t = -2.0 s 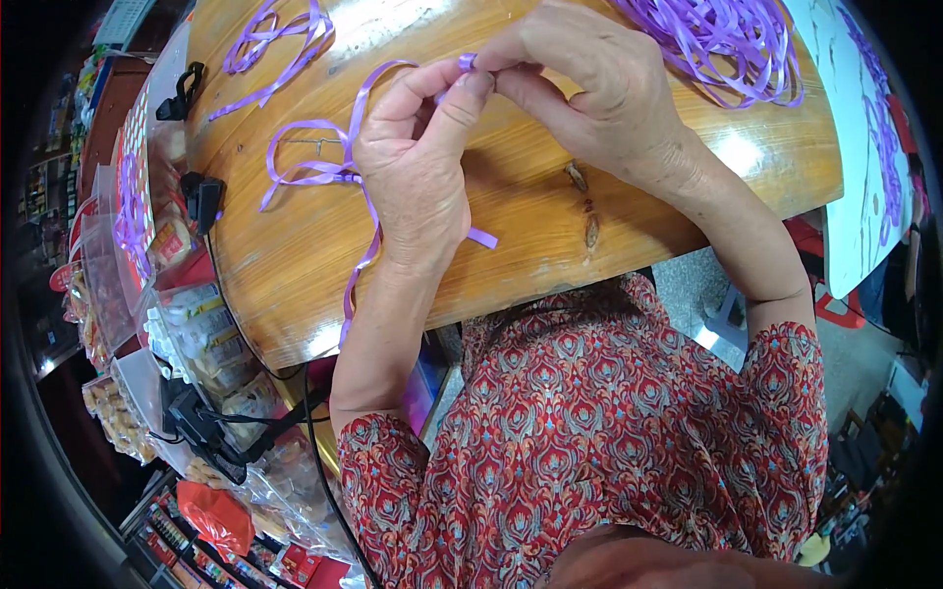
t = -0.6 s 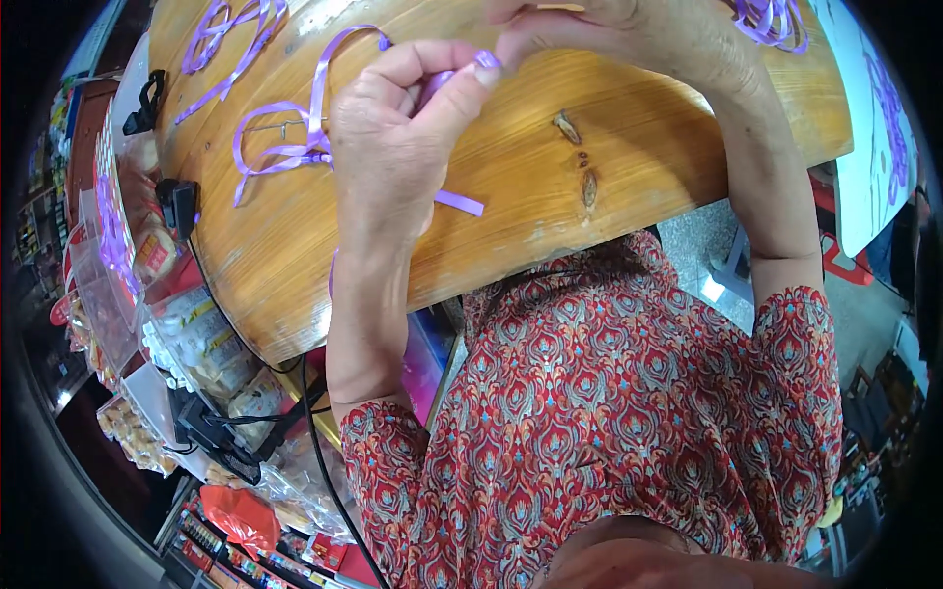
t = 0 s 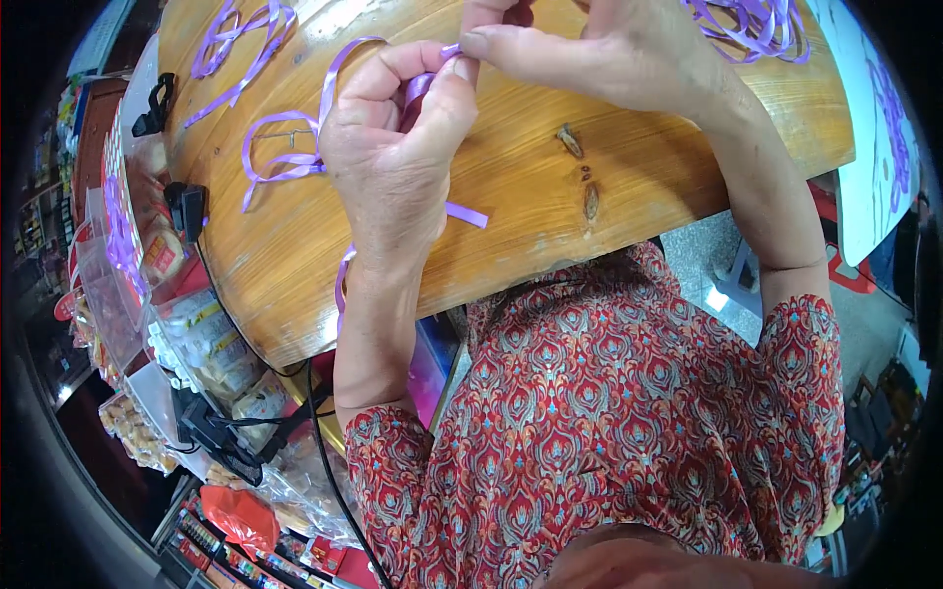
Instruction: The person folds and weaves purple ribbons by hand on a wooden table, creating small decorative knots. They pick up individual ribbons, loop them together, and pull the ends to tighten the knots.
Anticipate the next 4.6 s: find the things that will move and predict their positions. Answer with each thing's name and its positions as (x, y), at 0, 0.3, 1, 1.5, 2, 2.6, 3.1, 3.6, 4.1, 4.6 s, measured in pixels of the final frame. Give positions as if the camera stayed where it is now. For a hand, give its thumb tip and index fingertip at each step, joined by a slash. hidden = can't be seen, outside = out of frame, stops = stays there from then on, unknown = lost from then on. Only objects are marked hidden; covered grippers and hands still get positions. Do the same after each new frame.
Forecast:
purple ribbon with knotted ends: (449, 53) (446, 49) (415, 54) (434, 58) (432, 53) (434, 49) (452, 41) (453, 45) (455, 55) (427, 50)
left hand: (464, 65)/(459, 57) (438, 74)/(431, 50) (413, 70)/(411, 51) (431, 78)/(431, 61) (419, 80)/(426, 55) (425, 72)/(426, 56) (445, 80)/(431, 48) (436, 79)/(432, 52) (434, 75)/(435, 56) (407, 78)/(396, 58)
right hand: (509, 54)/(507, 44) (480, 30)/(477, 43) (482, 34)/(471, 14) (493, 57)/(481, 50) (473, 27)/(446, 20) (503, 34)/(461, 7) (511, 35)/(495, 20) (488, 6)/outside (517, 18)/outside (511, 23)/outside

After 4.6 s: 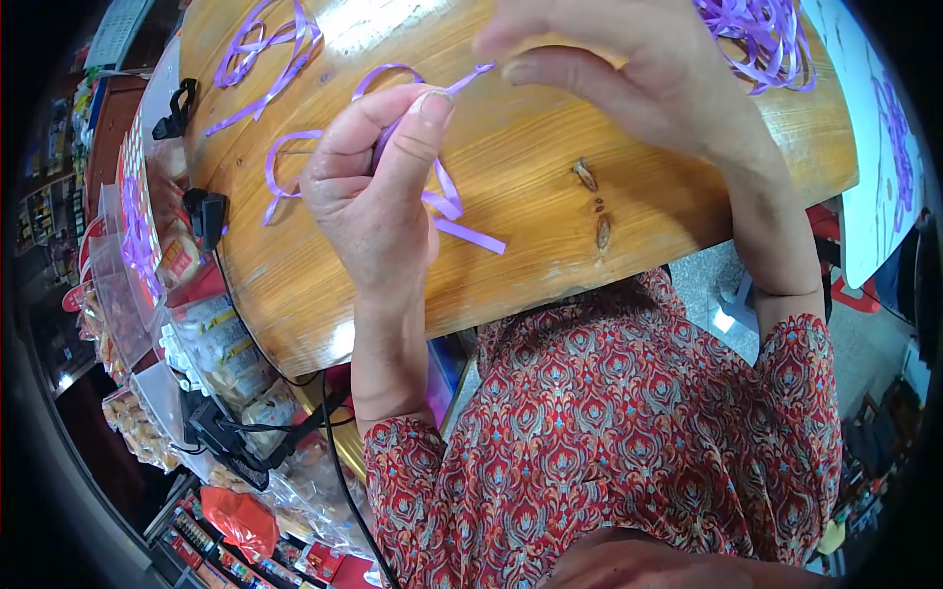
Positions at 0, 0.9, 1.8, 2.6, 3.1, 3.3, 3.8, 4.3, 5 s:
purple ribbon with knotted ends: (460, 84) (467, 102) (391, 100) (451, 135) (461, 94) (455, 81) (426, 72) (521, 187) (524, 192)
left hand: (439, 110)/(429, 90) (442, 109)/(432, 95) (343, 178)/(341, 154) (395, 190)/(398, 182) (253, 277)/(246, 266) (213, 289)/(215, 272) (187, 294)/(190, 271) (255, 208)/(281, 166) (494, 222)/(505, 199)
right hand: (542, 65)/(517, 33) (558, 98)/(539, 82) unknown

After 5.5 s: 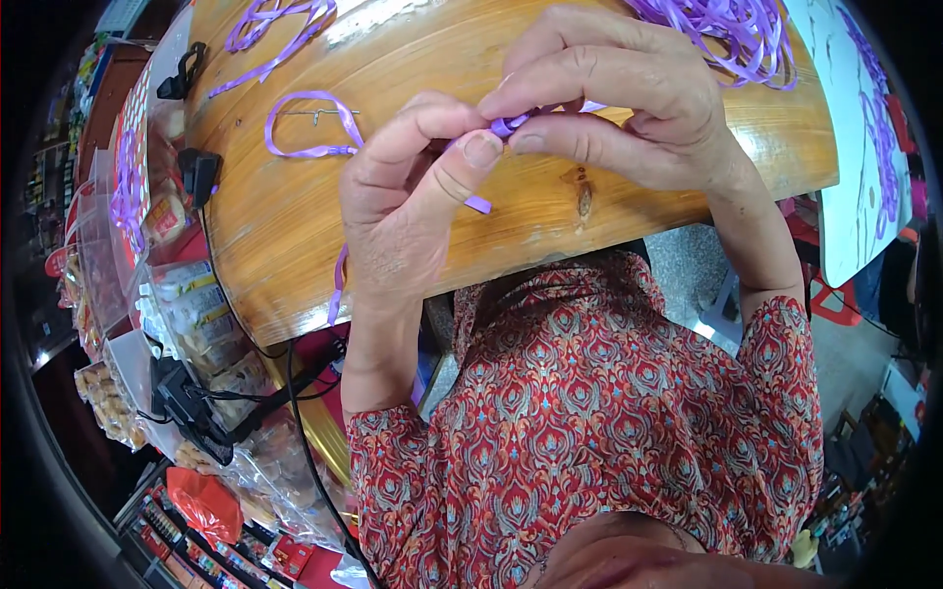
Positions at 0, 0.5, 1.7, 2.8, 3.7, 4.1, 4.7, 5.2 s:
purple ribbon with knotted ends: (513, 124) (511, 152) (503, 134) (514, 130) (513, 128) (502, 100) (498, 111) (502, 112)
left hand: (490, 149)/(492, 128) (489, 163)/(490, 155) (464, 137)/(443, 103) (482, 127)/(466, 90) (471, 136)/(459, 102) (488, 133)/(471, 102) (486, 131)/(478, 110) (502, 132)/(485, 106)
right hand: (553, 139)/(512, 90) (548, 160)/(524, 114) (559, 137)/(549, 112) (530, 100)/(500, 60) (560, 122)/(546, 103) (554, 130)/(544, 110) (547, 108)/(522, 76) (552, 105)/(526, 74)

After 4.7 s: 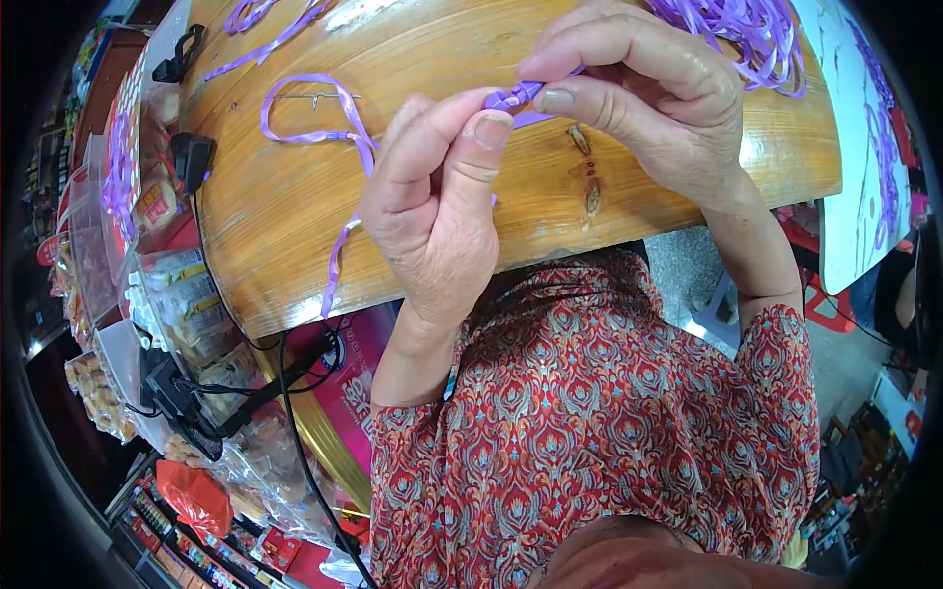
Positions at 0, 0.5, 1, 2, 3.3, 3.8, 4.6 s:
purple ribbon with knotted ends: (516, 97) (520, 99) (529, 103) (559, 105) (553, 213) (555, 210) (556, 203)
left hand: (501, 118)/(493, 95) (517, 120)/(501, 92) (525, 124)/(505, 96) (526, 77)/(508, 26) (366, 91)/(385, 76) (468, 106)/(452, 80) (513, 119)/(492, 90)
right hand: (570, 97)/(545, 61) (574, 95)/(550, 60) (572, 103)/(556, 71) (565, 50)/(538, 5) (693, 9)/(676, 2) (559, 89)/(546, 43) (561, 111)/(550, 65)

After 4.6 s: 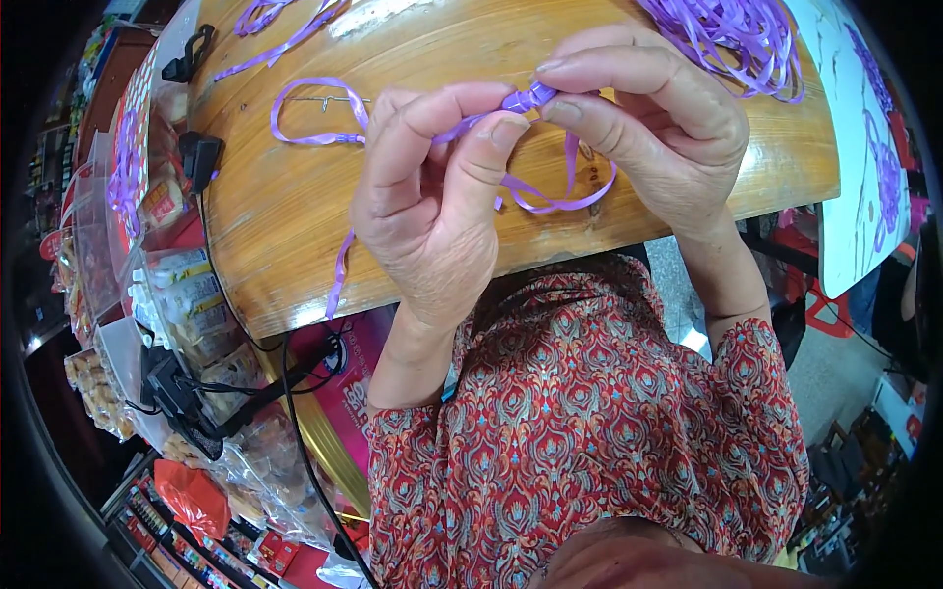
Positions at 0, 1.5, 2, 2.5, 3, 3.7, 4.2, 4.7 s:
left hand: (520, 124)/(500, 96) (495, 124)/(491, 106) (506, 126)/(496, 111) (515, 138)/(500, 124) (519, 141)/(502, 126) (521, 156)/(505, 141) (524, 142)/(508, 125) (531, 155)/(511, 122)
right hand: (565, 117)/(555, 73) (558, 121)/(547, 83) (560, 121)/(551, 89) (563, 138)/(565, 103) (561, 146)/(557, 114) (558, 153)/(549, 124) (559, 147)/(549, 111) (564, 149)/(549, 106)

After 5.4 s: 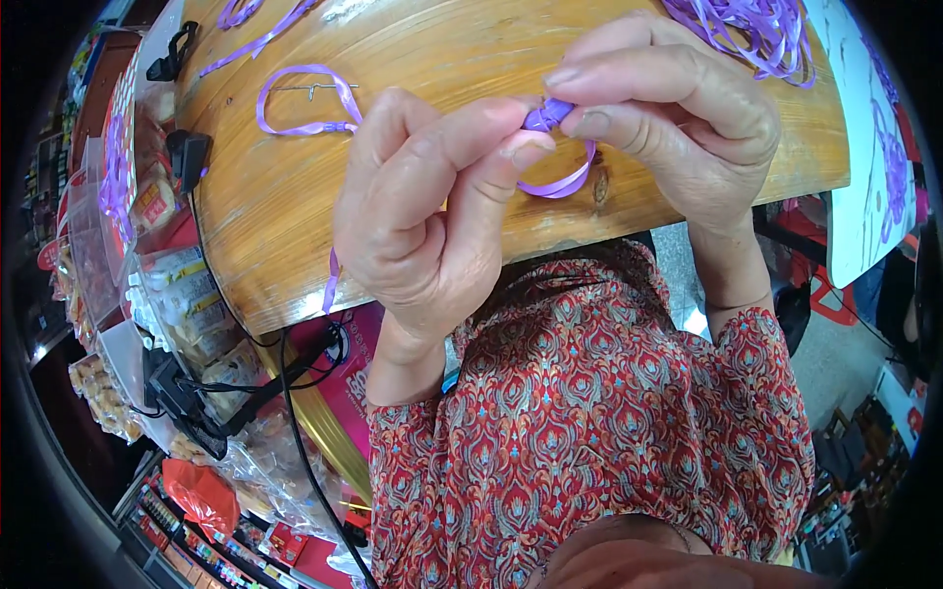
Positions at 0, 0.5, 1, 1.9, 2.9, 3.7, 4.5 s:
left hand: (522, 136)/(509, 110) (526, 151)/(513, 125) (509, 146)/(495, 121) (511, 143)/(491, 119) (515, 151)/(501, 128) (506, 138)/(484, 119) (509, 155)/(501, 129)
right hand: (615, 122)/(581, 62) (586, 145)/(567, 97) (586, 131)/(561, 88) (582, 127)/(553, 78) (598, 131)/(570, 90) (576, 133)/(549, 76) (551, 138)/(544, 121)

